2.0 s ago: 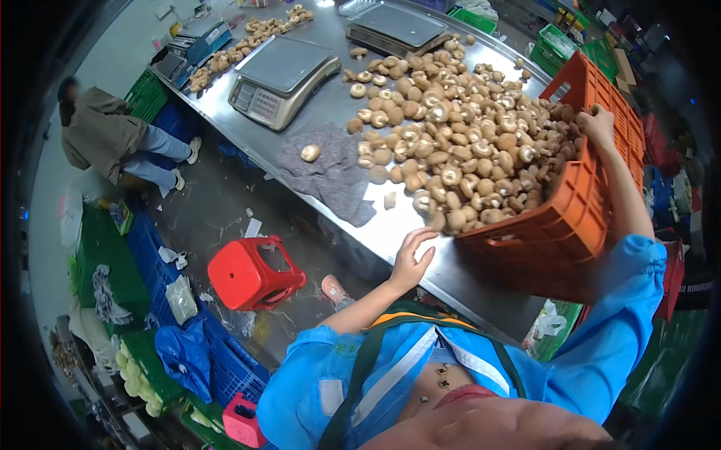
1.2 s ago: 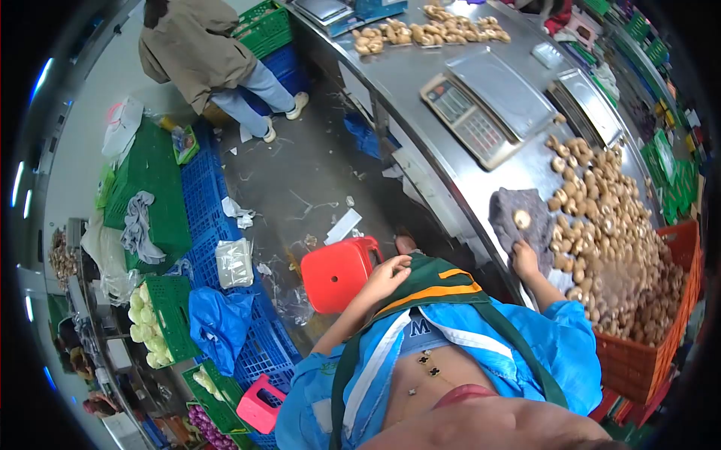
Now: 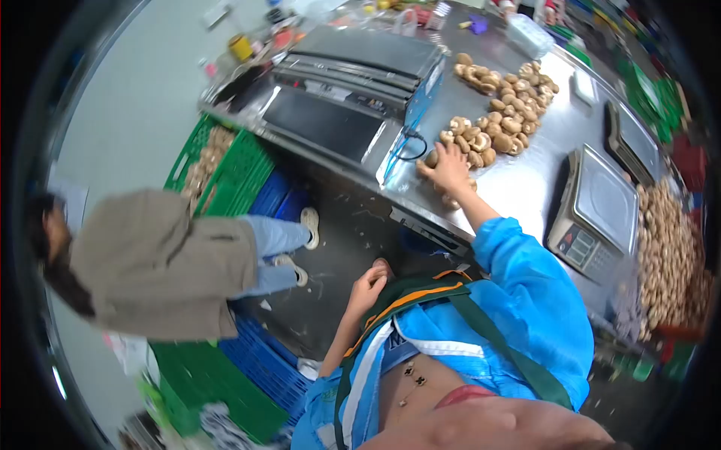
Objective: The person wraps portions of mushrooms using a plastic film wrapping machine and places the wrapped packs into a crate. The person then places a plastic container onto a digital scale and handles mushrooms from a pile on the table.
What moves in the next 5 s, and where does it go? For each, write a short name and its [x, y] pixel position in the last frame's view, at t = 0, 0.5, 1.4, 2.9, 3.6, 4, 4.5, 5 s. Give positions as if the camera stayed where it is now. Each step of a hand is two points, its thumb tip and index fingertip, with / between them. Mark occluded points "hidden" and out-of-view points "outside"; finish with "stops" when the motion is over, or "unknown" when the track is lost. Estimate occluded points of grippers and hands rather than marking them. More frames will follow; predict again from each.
clear tray of mushrooms: [448, 180] [465, 198] [408, 56] [359, 57] [325, 124] [314, 178] [292, 163] [275, 121]
left hand: [384, 278]/[384, 269] [409, 211]/[414, 196] [392, 61]/[381, 31] [338, 33]/[342, 30] [290, 97]/[291, 107] [281, 148]/[274, 154] [271, 130]/[278, 137] [242, 115]/[248, 112]
right hand: [422, 164]/[439, 143] [445, 190]/[453, 169] [403, 50]/[429, 38] [367, 31]/[373, 30] [342, 109]/[341, 118] [343, 172]/[336, 179] [304, 115]/[314, 115] [251, 129]/[265, 105]

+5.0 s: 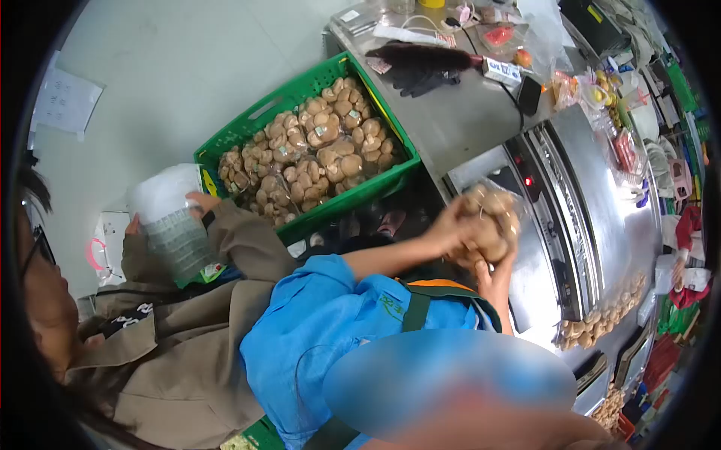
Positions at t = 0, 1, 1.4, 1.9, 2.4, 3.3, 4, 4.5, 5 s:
clear tray of mushrooms: [579, 332] [579, 332] [574, 336] [607, 344] [603, 193] [627, 193] [607, 228] [545, 269] [529, 303]
left hand: [477, 221]/[473, 196] [546, 168]/[548, 170] [593, 334]/[601, 312] [603, 348]/[615, 331] [609, 185]/[606, 163] [639, 112]/[641, 118] [584, 179]/[574, 183] [500, 194]/[487, 206] [528, 292]/[526, 304]
right hand: [478, 260]/[511, 233] [578, 333]/[578, 331] [577, 348]/[572, 351] [601, 356]/[606, 364] [615, 207]/[624, 218] [675, 236]/[673, 229] [614, 260]/[599, 259] [543, 315]/[532, 324] [504, 289]/[502, 275]

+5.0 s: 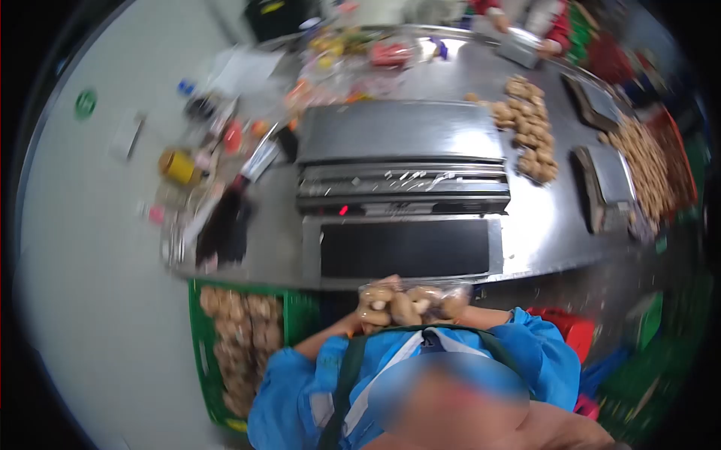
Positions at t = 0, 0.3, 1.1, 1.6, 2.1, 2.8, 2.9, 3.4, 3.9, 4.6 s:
clear tray of mushrooms: [411, 306] [385, 327] [221, 329] hidden hidden hidden hidden hidden hidden hidden
clear tray of mushrooms: [537, 165] [537, 165] [537, 165] [537, 165] [540, 160] [540, 200] [545, 198] [416, 121] [386, 131] [386, 131]
left hand: [408, 295]/[421, 299] [406, 333]/[416, 314] [219, 329]/[223, 337] [406, 251]/[407, 245] [486, 236]/[489, 233] [548, 217]/[539, 186] [551, 219]/[546, 187] [419, 141]/[403, 107] [306, 174]/[328, 165] [346, 98]/[346, 98]
right hand: [413, 294]/[406, 283] [430, 332]/[411, 292] [311, 319]/[305, 305] [476, 228]/[477, 218] [542, 156]/[546, 148] [548, 199]/[556, 191] [555, 196]/[562, 188] [428, 125]/[446, 105] [463, 173]/[455, 154] [414, 88]/[414, 91]

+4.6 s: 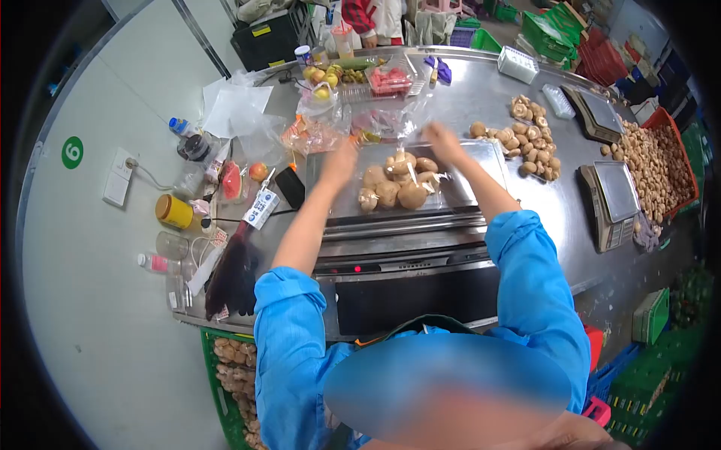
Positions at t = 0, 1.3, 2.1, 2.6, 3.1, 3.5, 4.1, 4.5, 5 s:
clear tray of mushrooms: [398, 182] [415, 340] [309, 387] [244, 402] hidden hidden hidden hidden hidden
clear tray of mushrooms: [540, 163] [540, 163] [540, 163] [540, 163] [540, 163] [540, 163] [537, 192] [541, 242] [522, 177]
left hand: [351, 147]/[352, 145] [387, 345]/[390, 354] [313, 392]/[290, 384] [228, 402]/[232, 412] [381, 337]/[382, 332] [497, 283]/[497, 281] [500, 282]/[502, 278] [551, 226]/[537, 211] [543, 179]/[523, 154]
right hand: [425, 132]/[424, 134] [440, 332]/[433, 335] [337, 414]/[308, 381] [307, 393]/[299, 382] [416, 334]/[413, 321] [564, 176]/[567, 170] [548, 181]/[553, 177] [580, 230]/[584, 230] [565, 181]/[574, 168]

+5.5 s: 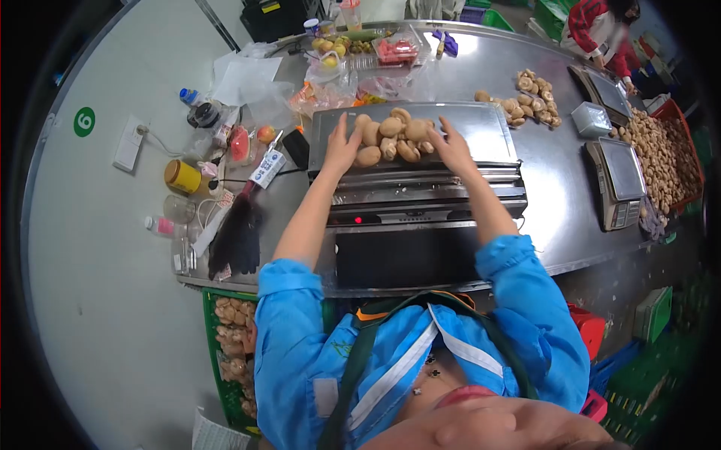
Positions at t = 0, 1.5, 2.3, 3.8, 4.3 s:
clear tray of mushrooms: [393, 137] [393, 160] [407, 299] outside [291, 434]
left hand: [359, 130]/[344, 112] [353, 157]/[361, 160] [376, 299]/[382, 305] [269, 439]/[268, 443] [294, 421]/[294, 429]
right hand: [429, 131]/[439, 119] [443, 146]/[440, 157] [442, 288]/[434, 293] [318, 386]/[311, 381] [322, 383]/[314, 379]

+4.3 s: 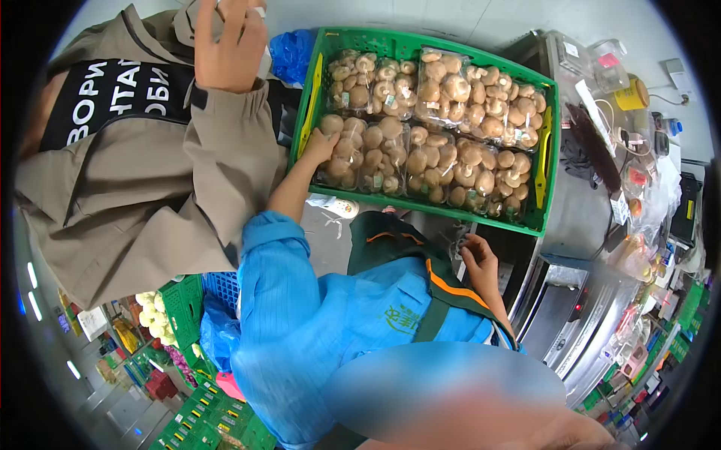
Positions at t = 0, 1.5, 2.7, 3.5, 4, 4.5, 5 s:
clear tray of mushrooms: hidden hidden [564, 399] [532, 408] [486, 422] [537, 436] [597, 358]
left hand: [338, 136]/[316, 127] [445, 238]/[451, 233] [523, 379]/[524, 381] [523, 380]/[524, 382] [494, 417]/[514, 408] [532, 431]/[556, 422] [598, 349]/[618, 339]
right hand: [463, 250]/[466, 237] [476, 261]/[482, 251] [569, 389]/[573, 392] [543, 394]/[545, 399] [476, 430]/[469, 433] [533, 438]/[530, 441] [600, 369]/[594, 367]

